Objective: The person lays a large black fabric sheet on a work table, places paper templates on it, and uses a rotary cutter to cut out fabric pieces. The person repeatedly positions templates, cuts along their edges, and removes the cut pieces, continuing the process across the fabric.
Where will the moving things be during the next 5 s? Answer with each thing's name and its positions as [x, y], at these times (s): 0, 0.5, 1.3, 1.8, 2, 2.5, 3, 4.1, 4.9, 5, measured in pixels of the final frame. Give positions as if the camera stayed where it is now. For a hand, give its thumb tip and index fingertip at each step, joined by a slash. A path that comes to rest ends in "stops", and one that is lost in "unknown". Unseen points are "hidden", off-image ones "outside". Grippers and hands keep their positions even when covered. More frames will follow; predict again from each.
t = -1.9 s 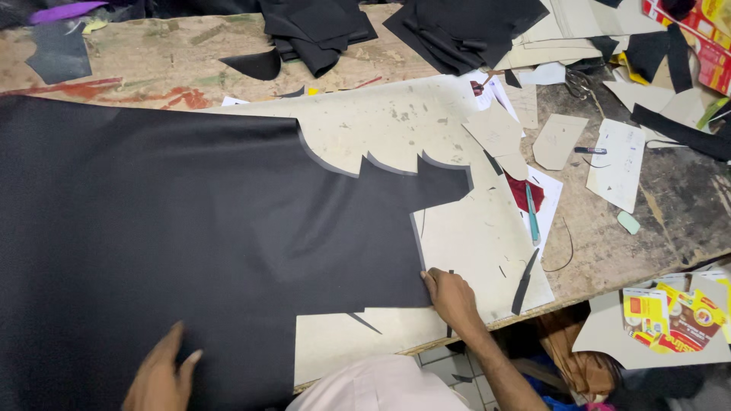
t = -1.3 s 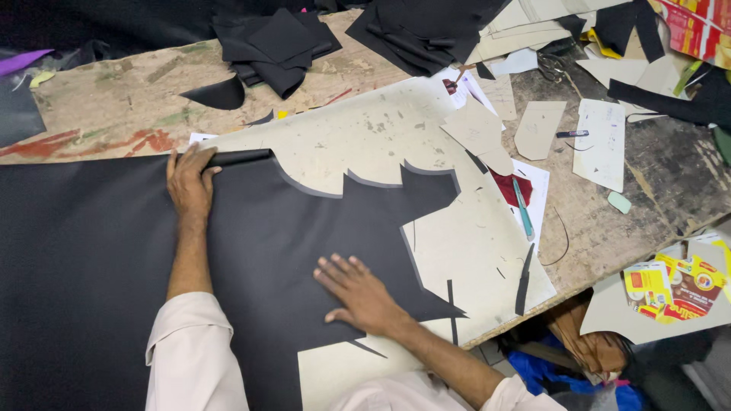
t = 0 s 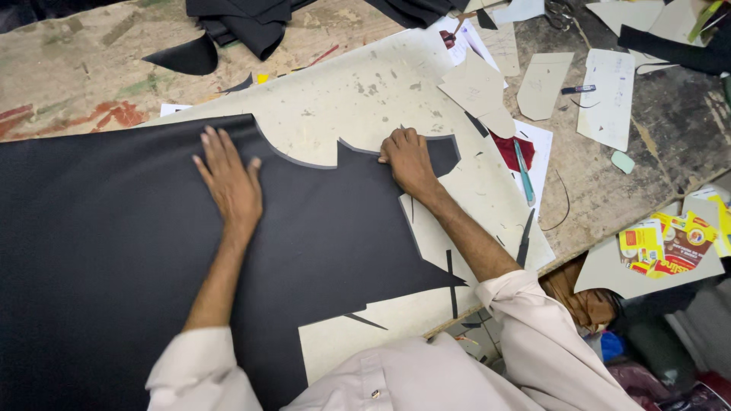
large black fabric sheet: [183, 251] [181, 267] [177, 284] stops
rounded card template with printed back: [497, 119] [497, 119] [497, 119] [497, 119] [497, 119] [497, 119] [480, 101] [378, 279] [374, 261] [375, 261]
left hand: [260, 161]/[221, 131] [306, 233]/[282, 192] [327, 248]/[320, 215] [334, 188]/[317, 156] [332, 188]/[314, 157] [349, 251]/[346, 239] [377, 307]/[372, 296] [338, 272]/[345, 251] [384, 284]/[378, 257] [386, 283]/[380, 257]
right hand: [382, 155]/[385, 151] [382, 144]/[381, 144] [317, 328]/[312, 273] [393, 207]/[398, 175] [398, 328]/[377, 291] [480, 130]/[503, 108] [473, 101]/[487, 85] [407, 277]/[412, 245] [411, 284]/[415, 269] [414, 281]/[417, 267]

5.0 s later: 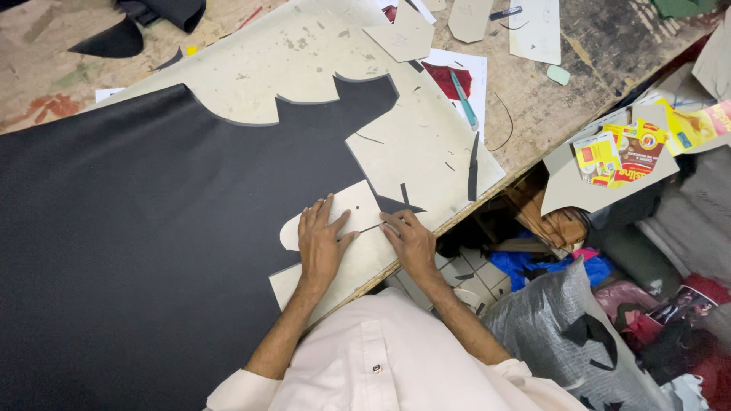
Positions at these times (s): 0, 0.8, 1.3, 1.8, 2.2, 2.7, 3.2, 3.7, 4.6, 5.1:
rounded card template with printed back: [337, 212] [329, 216] [338, 223] [353, 228] [355, 227] [359, 224] [341, 224] [340, 225] [334, 232] [345, 231]
teal cutter knife: [464, 100] [464, 100] [464, 100] [465, 99] [453, 196] [428, 232] [375, 188] [404, 252] [307, 270] [307, 264]
left hand: [357, 236]/[347, 214] [356, 236]/[346, 214] [354, 235]/[349, 216] [346, 239]/[358, 218] [352, 245]/[358, 223] [355, 241]/[360, 219] [337, 224]/[360, 208] [336, 223]/[369, 206] [359, 217]/[362, 212] [369, 220]/[369, 215]
right hand: [381, 228]/[382, 216] [382, 234]/[380, 216] [467, 119]/[470, 96] [463, 98]/[467, 92] [449, 196]/[444, 185] [426, 232]/[425, 240] [381, 191]/[387, 196] [415, 258]/[418, 255] [313, 267]/[306, 254] [322, 270]/[312, 262]

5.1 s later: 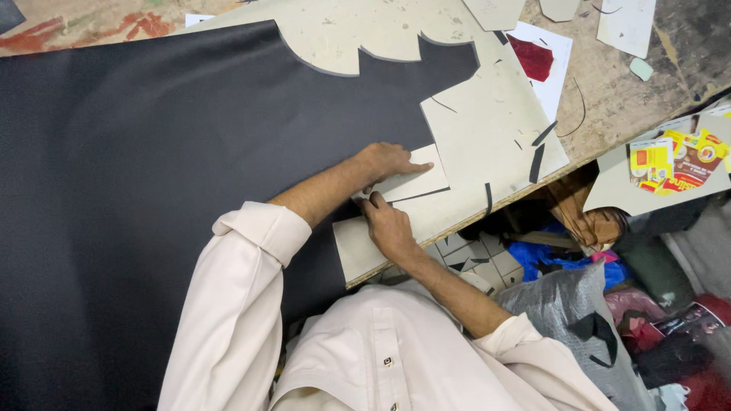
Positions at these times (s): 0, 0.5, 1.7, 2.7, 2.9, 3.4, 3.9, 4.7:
rounded card template with printed back: [403, 178] [393, 183] [388, 173] [379, 176] [387, 176] [396, 167] [340, 116] [371, 163]
teal cutter knife: [365, 201] [437, 193] [338, 126] [487, 127] [480, 142] [455, 170] [444, 162] [436, 205]
rounded black fabric piece: hidden hidden hidden hidden hidden [392, 194] [401, 176] [506, 140]
left hand: [421, 175]/[419, 171] [381, 178]/[426, 175] [384, 198]/[398, 159] [373, 207]/[393, 169] [370, 189]/[386, 163] [372, 174]/[373, 145] [331, 144]/[332, 121] [385, 173]/[319, 167]
right hand: [370, 214]/[361, 204] [419, 204]/[407, 201] [341, 175]/[337, 174] [468, 128]/[459, 127] [481, 144]/[482, 139] [441, 170]/[455, 168] [449, 167]/[453, 155] [440, 196]/[424, 175]

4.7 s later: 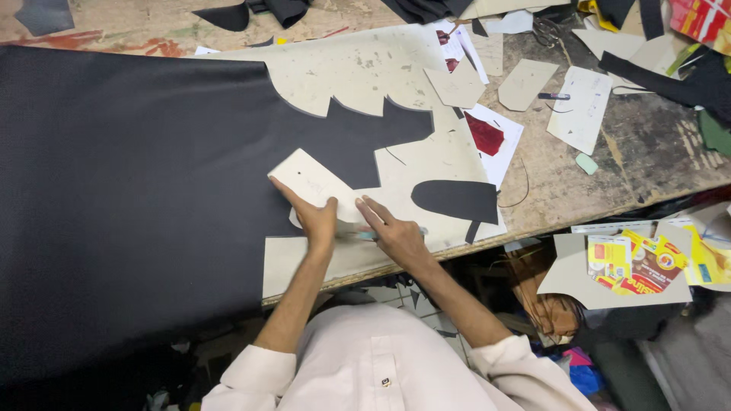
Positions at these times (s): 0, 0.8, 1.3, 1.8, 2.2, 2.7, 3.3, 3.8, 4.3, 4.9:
rounded card template with printed back: [318, 186] [327, 171] [327, 165] [330, 166] [332, 168] [335, 167] [334, 172] [328, 180] [329, 188] [322, 189]
teal cutter knife: [371, 235] [378, 167] [376, 186] [378, 190] [374, 192] [374, 191] [379, 198] [354, 198] [315, 201] [363, 191]
left hand: [331, 199]/[268, 179] [304, 194]/[304, 167] [305, 189]/[303, 163] [308, 192]/[304, 162] [316, 191]/[315, 166] [316, 191]/[321, 168] [309, 174]/[327, 168] [331, 173]/[349, 176] [336, 182]/[347, 180] [338, 182]/[342, 184]
right hand: [378, 229]/[362, 205] [372, 170]/[379, 159] [374, 188]/[372, 168] [374, 194]/[369, 173] [373, 196]/[367, 175] [373, 197]/[367, 176] [375, 200]/[376, 183] [338, 201]/[333, 190] [292, 204]/[288, 202] [338, 205]/[326, 199]

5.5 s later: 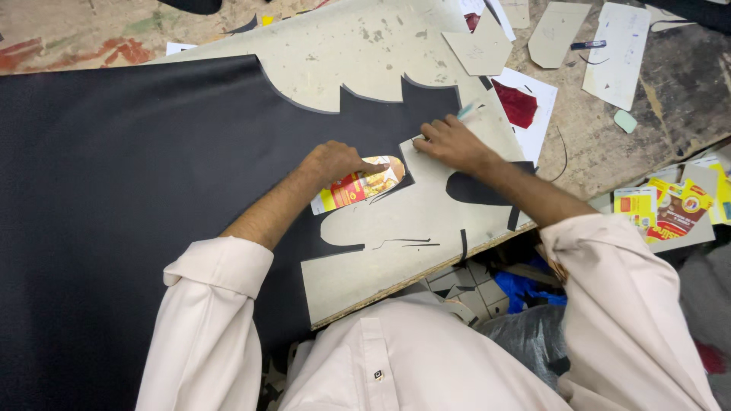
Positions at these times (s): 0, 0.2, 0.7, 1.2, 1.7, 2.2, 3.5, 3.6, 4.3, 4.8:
rounded card template with printed back: [358, 184] [359, 183] [344, 167] [359, 169] [352, 171] [354, 170] [367, 167] [363, 176] [351, 158] [290, 84]
teal cutter knife: [459, 116] [454, 212] [360, 151] [356, 139] [419, 144] [430, 166] [321, 168] [332, 221] [409, 153] [402, 148]
left hand: [371, 177]/[377, 172] [365, 177]/[384, 170] [356, 187]/[351, 167] [362, 205]/[358, 183] [356, 209]/[371, 171] [352, 213]/[389, 159] [349, 170]/[364, 165] [336, 167]/[371, 161] [349, 189]/[348, 138] [287, 96]/[281, 88]
right hand: [434, 152]/[420, 144] [428, 208]/[421, 199] [365, 160]/[359, 145] [324, 155]/[312, 145] [401, 152]/[387, 140] [428, 170]/[416, 153] [315, 186]/[319, 177] [324, 222]/[328, 212] [405, 156]/[414, 147] [393, 161]/[406, 155]

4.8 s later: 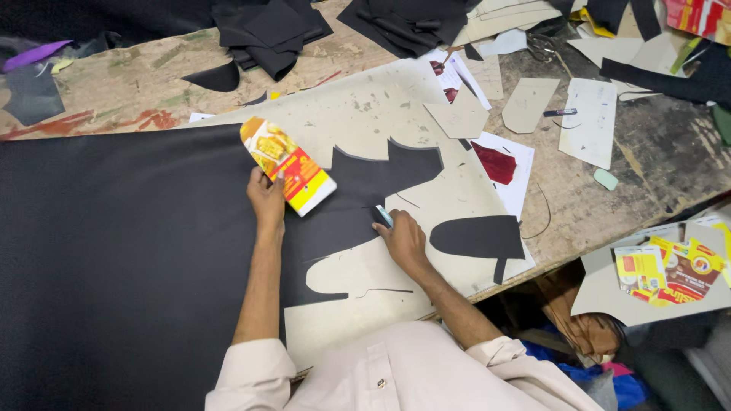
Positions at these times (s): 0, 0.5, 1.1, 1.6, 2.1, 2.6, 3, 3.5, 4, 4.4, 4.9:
rounded card template with printed back: [288, 166] [288, 165] [329, 192] [335, 188] [336, 191] [336, 189] [341, 192] [333, 202] stops
teal cutter knife: [385, 217] [400, 227] [429, 226] [386, 208] [385, 207] [383, 206] [420, 214] [307, 269] [287, 215] [294, 229] [331, 226]
rounded black fabric piece: [333, 232] [351, 239] [498, 243] stops
left hand: [284, 175]/[280, 169] [282, 179]/[273, 169] [341, 203]/[324, 199] [318, 213]/[306, 183] [325, 214]/[316, 195] [325, 214]/[316, 195] [313, 197]/[318, 194] [339, 196]/[333, 195] [338, 203]/[339, 199] [340, 200]/[337, 197] [334, 202]/[333, 199]
right hand: [376, 229]/[389, 224] [383, 231]/[391, 217] [413, 226]/[412, 208] [385, 211]/[374, 192] [388, 207]/[373, 188] [390, 206]/[373, 189] [429, 226]/[420, 205] [313, 275]/[314, 267] [279, 227]/[284, 217] [290, 232]/[288, 225] [329, 227]/[313, 223]

